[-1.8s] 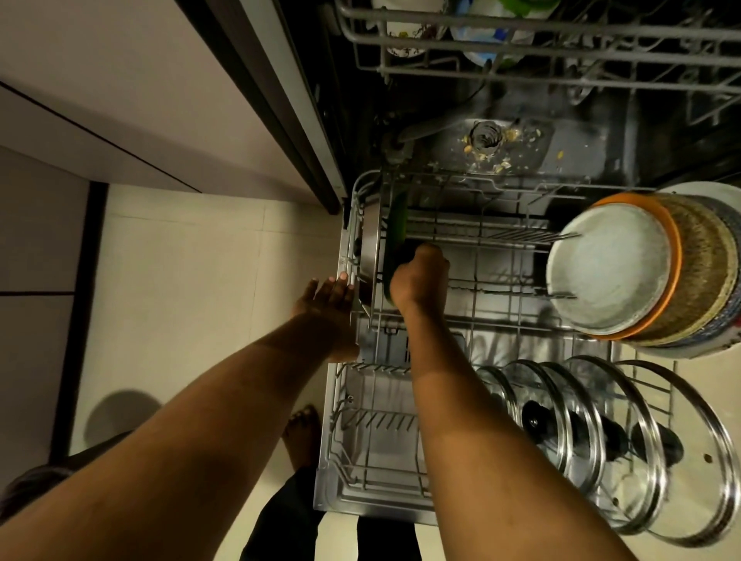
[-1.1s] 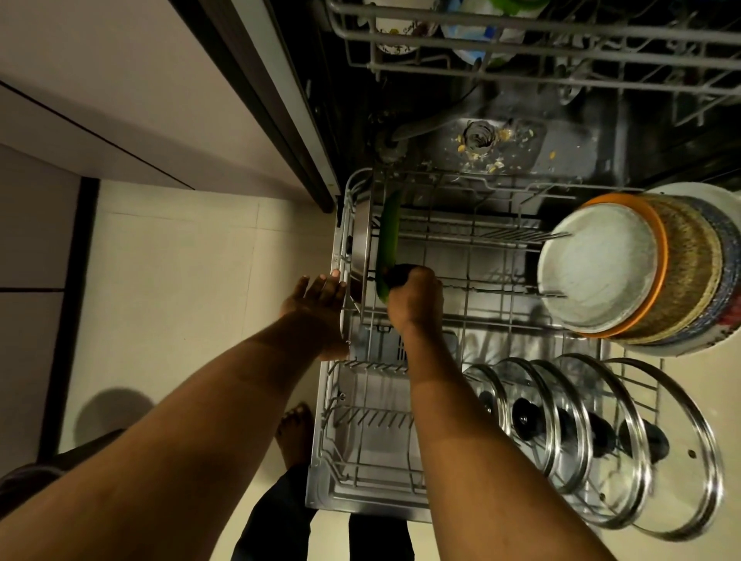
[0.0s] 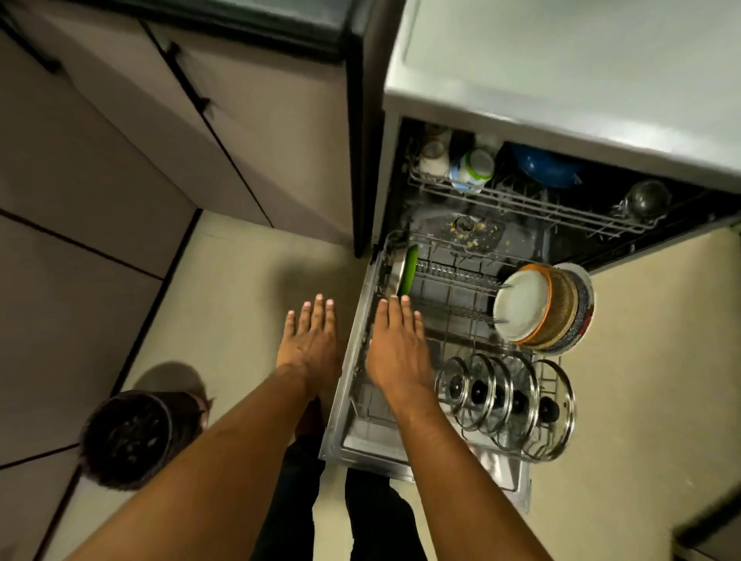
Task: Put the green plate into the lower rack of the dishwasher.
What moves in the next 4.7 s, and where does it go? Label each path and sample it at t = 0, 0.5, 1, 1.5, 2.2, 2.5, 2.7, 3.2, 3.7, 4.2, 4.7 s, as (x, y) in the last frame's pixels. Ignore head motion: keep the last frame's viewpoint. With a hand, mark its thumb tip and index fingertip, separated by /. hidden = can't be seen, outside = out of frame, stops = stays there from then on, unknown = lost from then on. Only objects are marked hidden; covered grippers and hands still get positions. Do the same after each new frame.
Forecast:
left hand: (331, 347)/(322, 294) (98, 281)/(44, 180) outside outside outside outside outside outside outside outside outside
right hand: (372, 334)/(384, 285) (170, 274)/(148, 195) outside outside outside outside outside outside outside outside outside

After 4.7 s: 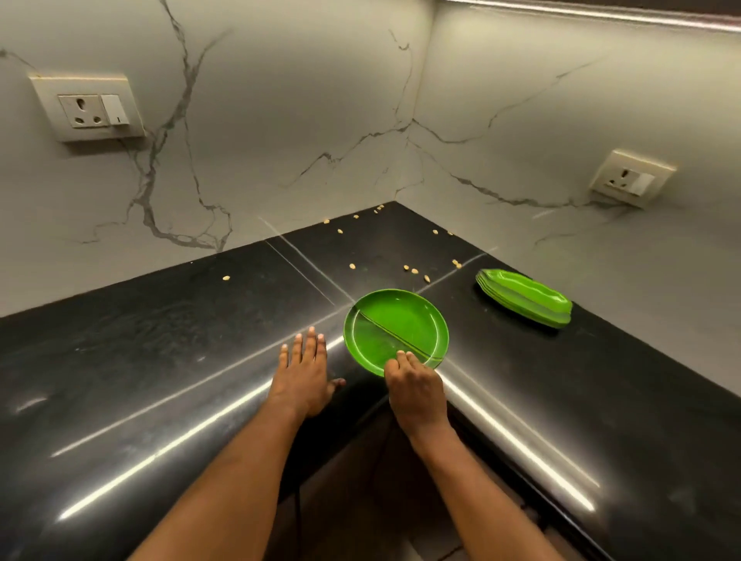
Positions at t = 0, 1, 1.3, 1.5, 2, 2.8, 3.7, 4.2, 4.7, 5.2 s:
round green plate: (396, 332) outside outside hidden outside outside outside outside outside outside
left hand: (343, 374)/(318, 330) outside outside outside outside outside outside outside outside outside
right hand: (401, 374)/(393, 383) outside unknown

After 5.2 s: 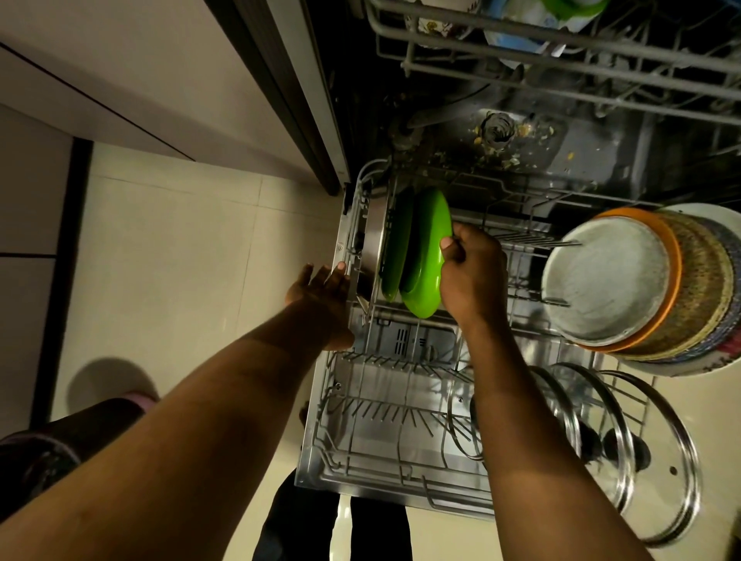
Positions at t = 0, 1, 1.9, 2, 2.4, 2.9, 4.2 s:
round green plate: (427, 251) (424, 252) (422, 290) (422, 290) (422, 290) (422, 290) hidden
left hand: (351, 331)/(352, 269) (350, 333)/(352, 270) (292, 481)/(271, 383) outside/(209, 446) unknown
right hand: (452, 237)/(442, 236) (437, 250)/(431, 249) (368, 480)/(397, 398) outside/(376, 457) unknown

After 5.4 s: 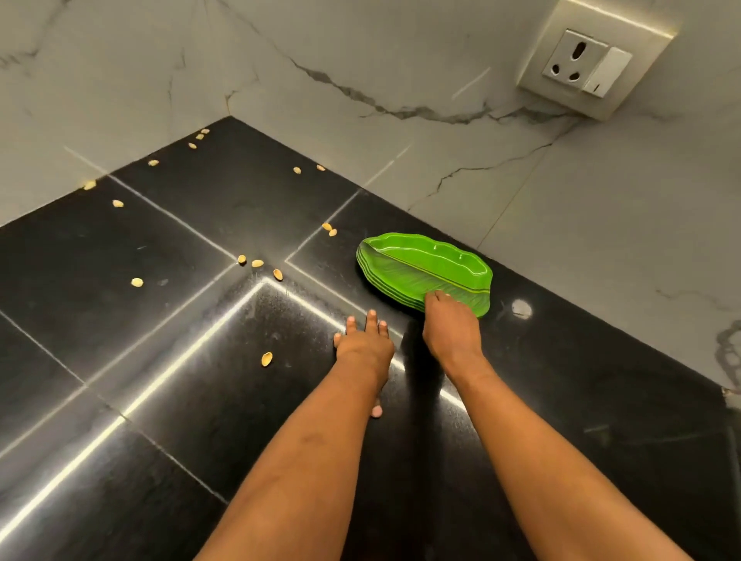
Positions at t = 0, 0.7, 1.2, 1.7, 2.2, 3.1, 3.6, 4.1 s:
green leaf-shaped plate: (425, 271) (426, 283) (493, 363) (575, 533) outside outside outside outside
left hand: (368, 397)/(377, 316) (371, 390)/(378, 316) (390, 405)/(384, 326) outside/(424, 493) outside outside outside outside
right hand: (441, 315)/(434, 302) (451, 351)/(442, 341) (500, 419)/(488, 419) outside outside unknown

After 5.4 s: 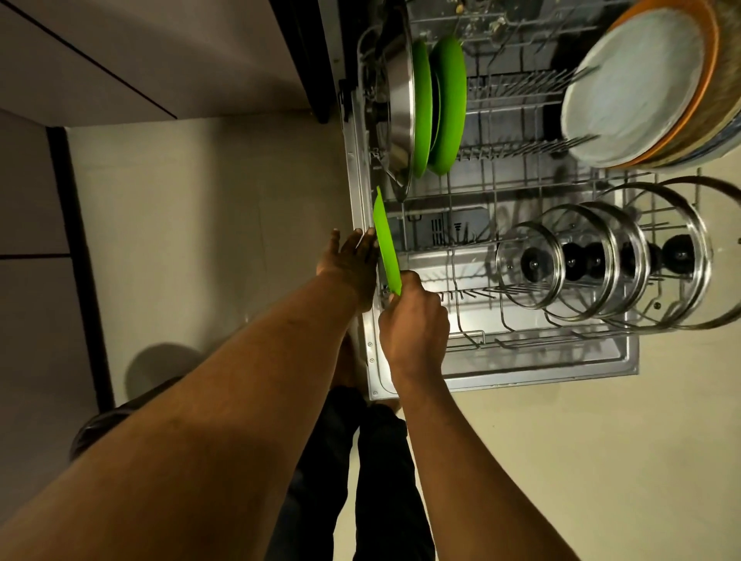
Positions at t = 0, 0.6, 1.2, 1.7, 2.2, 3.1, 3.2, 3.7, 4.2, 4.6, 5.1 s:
green leaf-shaped plate: (388, 245) (401, 242) (401, 233) (408, 248) (413, 302) stops
left hand: (365, 294)/(377, 238) (372, 292)/(376, 235) (380, 297)/(375, 238) (378, 300)/(375, 236) (374, 298)/(378, 242) (326, 491)/(253, 362) outside/(118, 436) unknown
right hand: (397, 289)/(405, 271) (412, 294)/(412, 288) (407, 288)/(411, 279) (412, 291)/(418, 282) (428, 347)/(436, 315) (414, 466)/(437, 350) (393, 550)/(396, 402) unknown

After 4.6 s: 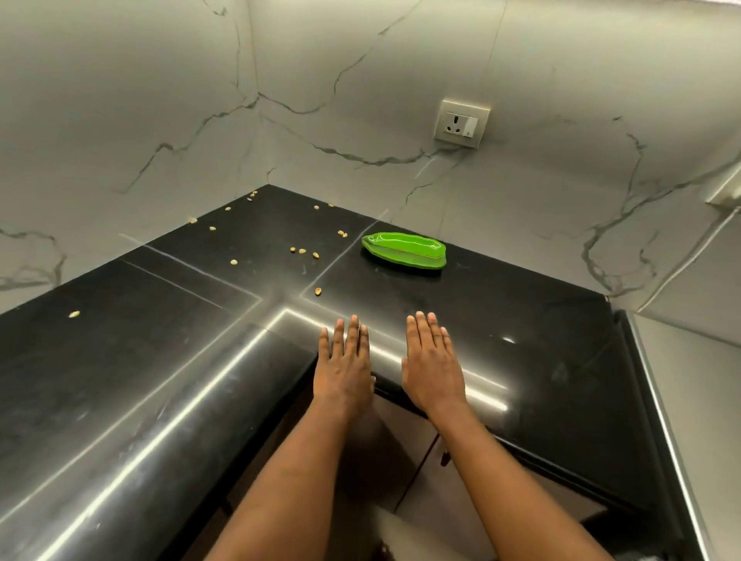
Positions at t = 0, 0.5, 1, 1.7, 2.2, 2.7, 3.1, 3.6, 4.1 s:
green leaf-shaped plate: (404, 249) (404, 249) (406, 249) (410, 253) (443, 277) (461, 356) (491, 469) outside outside
left hand: (374, 367)/(360, 318) (387, 329)/(377, 274) (382, 326)/(381, 280) (382, 324)/(381, 279) (395, 321)/(391, 279) (407, 411)/(388, 360) (430, 560)/(401, 483) outside outside
right hand: (411, 352)/(415, 311) (423, 281)/(423, 252) (418, 265)/(411, 249) (421, 278)/(415, 270) (454, 296)/(447, 299) (479, 398)/(470, 402) (540, 559)/(523, 558) outside outside

